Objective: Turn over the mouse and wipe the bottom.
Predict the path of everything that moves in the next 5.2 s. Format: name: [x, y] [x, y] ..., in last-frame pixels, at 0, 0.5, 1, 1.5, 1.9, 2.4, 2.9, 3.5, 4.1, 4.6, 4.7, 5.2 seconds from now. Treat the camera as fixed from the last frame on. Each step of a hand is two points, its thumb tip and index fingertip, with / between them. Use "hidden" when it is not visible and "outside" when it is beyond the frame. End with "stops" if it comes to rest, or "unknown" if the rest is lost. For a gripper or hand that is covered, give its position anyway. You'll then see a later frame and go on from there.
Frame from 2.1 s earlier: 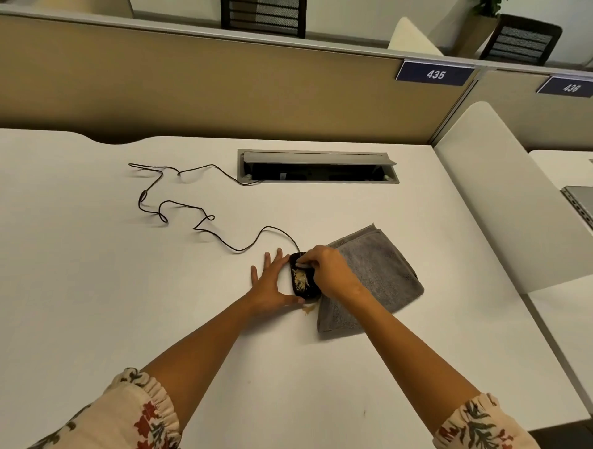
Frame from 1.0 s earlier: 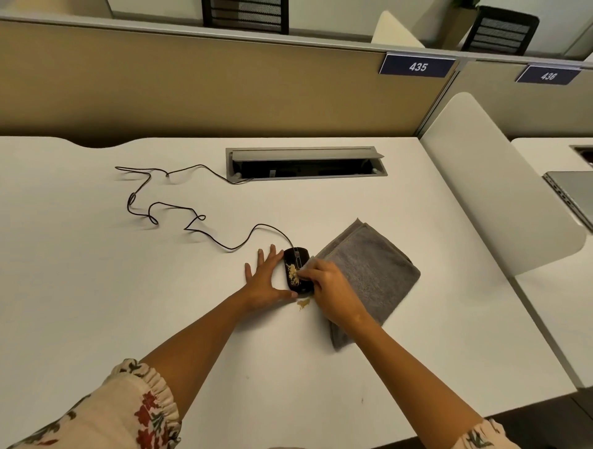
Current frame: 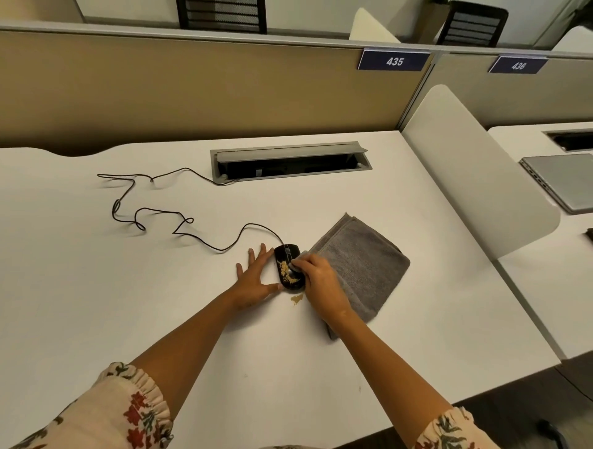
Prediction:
left hand: [285, 285]/[272, 248] [288, 286]/[275, 249] [284, 285]/[273, 249] [282, 286]/[273, 249] [279, 287]/[272, 249] [279, 289]/[272, 249] [290, 294]/[274, 249] [289, 292]/[272, 249] [276, 289]/[272, 249] [269, 286]/[273, 249] stops
right hand: [301, 274]/[294, 262] [310, 275]/[303, 264] [311, 282]/[302, 269] [304, 294]/[294, 283] [302, 300]/[292, 289] [305, 301]/[294, 291] [301, 264]/[293, 253] [300, 276]/[291, 266] [299, 290]/[290, 277] [297, 303]/[287, 290] [301, 306]/[291, 294] [298, 302]/[290, 290]

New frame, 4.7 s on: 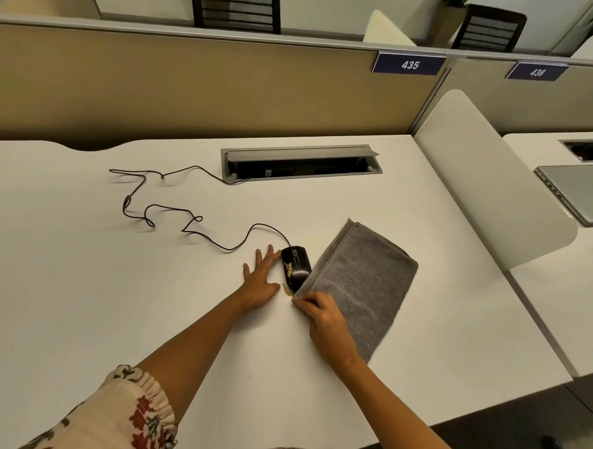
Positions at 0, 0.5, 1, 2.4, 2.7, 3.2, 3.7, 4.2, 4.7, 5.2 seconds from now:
gray folded cloth: [361, 284] [360, 283] [360, 279] [356, 276] [365, 272] [352, 273] [352, 273] [356, 273] [359, 278] [359, 280]
left hand: [273, 288]/[281, 251] [275, 290]/[282, 251] [275, 291]/[282, 251] [294, 297]/[281, 250] [294, 300]/[281, 251] [296, 294]/[279, 249] [295, 294]/[279, 250] [298, 302]/[290, 253] [299, 305]/[289, 253] [300, 307]/[290, 254]
right hand: [307, 309]/[298, 297] [304, 305]/[297, 293] [308, 298]/[297, 286] [300, 296]/[287, 290] [303, 270]/[298, 257] [290, 283]/[281, 272] [289, 280]/[283, 269] [296, 277]/[291, 259] [303, 288]/[296, 271] [313, 305]/[299, 293]

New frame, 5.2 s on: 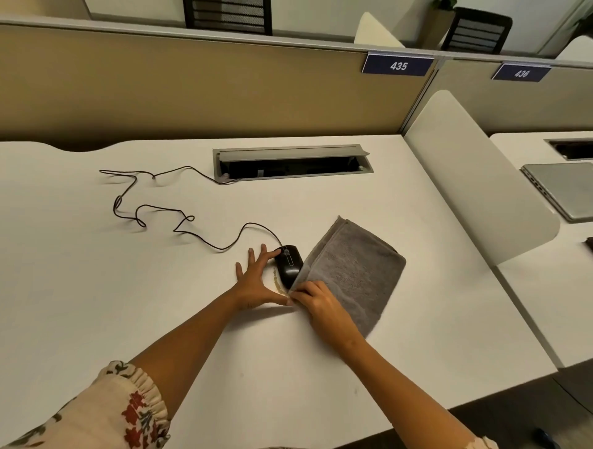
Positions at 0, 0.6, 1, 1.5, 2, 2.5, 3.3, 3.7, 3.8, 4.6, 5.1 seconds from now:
gray folded cloth: [350, 277] [354, 279] [357, 280] [359, 279] [359, 275] [360, 274] [356, 269] [363, 265] [356, 262] [344, 261] [344, 259]
left hand: [292, 304]/[282, 252] [290, 284]/[281, 251] [289, 281]/[276, 247] [287, 282]/[275, 255] [287, 282]/[274, 255] [286, 279]/[271, 247] [288, 280]/[267, 246] stops
right hand: [305, 302]/[291, 291] [310, 300]/[300, 291] [317, 298]/[307, 289] [319, 290]/[310, 282] [317, 284]/[308, 278] [320, 286]/[309, 277] [312, 287]/[301, 278] [318, 259]/[306, 252] [305, 255]/[293, 249] [291, 258]/[278, 249] [299, 250]/[289, 249]

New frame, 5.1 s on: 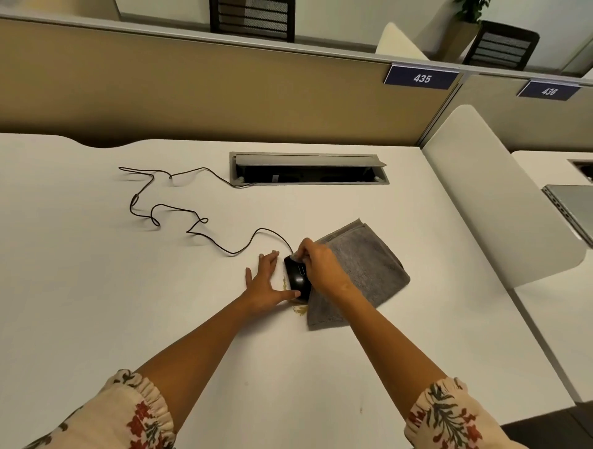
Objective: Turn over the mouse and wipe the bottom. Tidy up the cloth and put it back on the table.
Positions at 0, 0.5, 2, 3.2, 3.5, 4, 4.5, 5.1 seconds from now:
gray folded cloth: [356, 272] [364, 270] [369, 276] [415, 316] [371, 287] [355, 283] [356, 280] [360, 282]
right hand: [310, 259]/[300, 259] [322, 255]/[312, 254] [346, 283]/[331, 285] [381, 270]/[375, 266] [329, 259]/[319, 254] [315, 273]/[298, 262] [314, 262]/[296, 251] [333, 284]/[312, 280]

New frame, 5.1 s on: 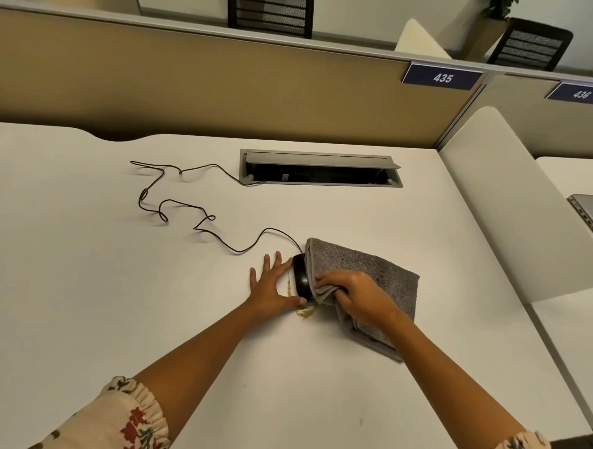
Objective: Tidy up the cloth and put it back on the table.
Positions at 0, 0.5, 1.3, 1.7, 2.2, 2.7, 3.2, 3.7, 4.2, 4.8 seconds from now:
gray folded cloth: [367, 289] [362, 284] [367, 289] [359, 283] [357, 282] [367, 284] [357, 284] [366, 285] [388, 279] [423, 283]
left hand: [309, 300]/[292, 257] [308, 299]/[292, 257] [301, 295]/[292, 259] [297, 289]/[293, 258] [286, 281]/[293, 257] [286, 276]/[289, 257] [296, 282]/[293, 257] [304, 297]/[291, 258] [414, 290]/[379, 245] [440, 236]/[449, 238]
right hand: [338, 290]/[317, 284] [322, 287]/[302, 272] [333, 302]/[315, 290] [320, 293]/[303, 279] [303, 293]/[294, 283] [337, 268]/[322, 248] [322, 287]/[302, 263] [366, 269]/[359, 261] [382, 267]/[381, 251] [439, 284]/[472, 253]

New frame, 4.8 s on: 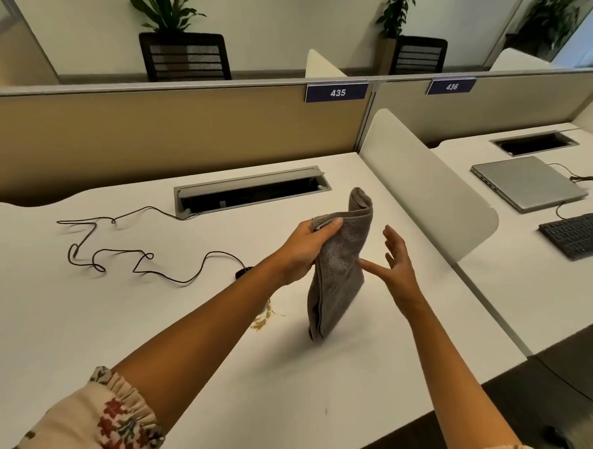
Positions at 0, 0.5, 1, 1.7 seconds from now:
gray folded cloth: [338, 264] [370, 283] [357, 250] [360, 252]
left hand: [338, 220]/[349, 220] [330, 239]/[327, 239] [319, 221]/[309, 204] [327, 275]/[325, 246]
right hand: [356, 262]/[380, 229] [381, 250]/[378, 251] [376, 226]/[384, 215] [345, 261]/[358, 243]

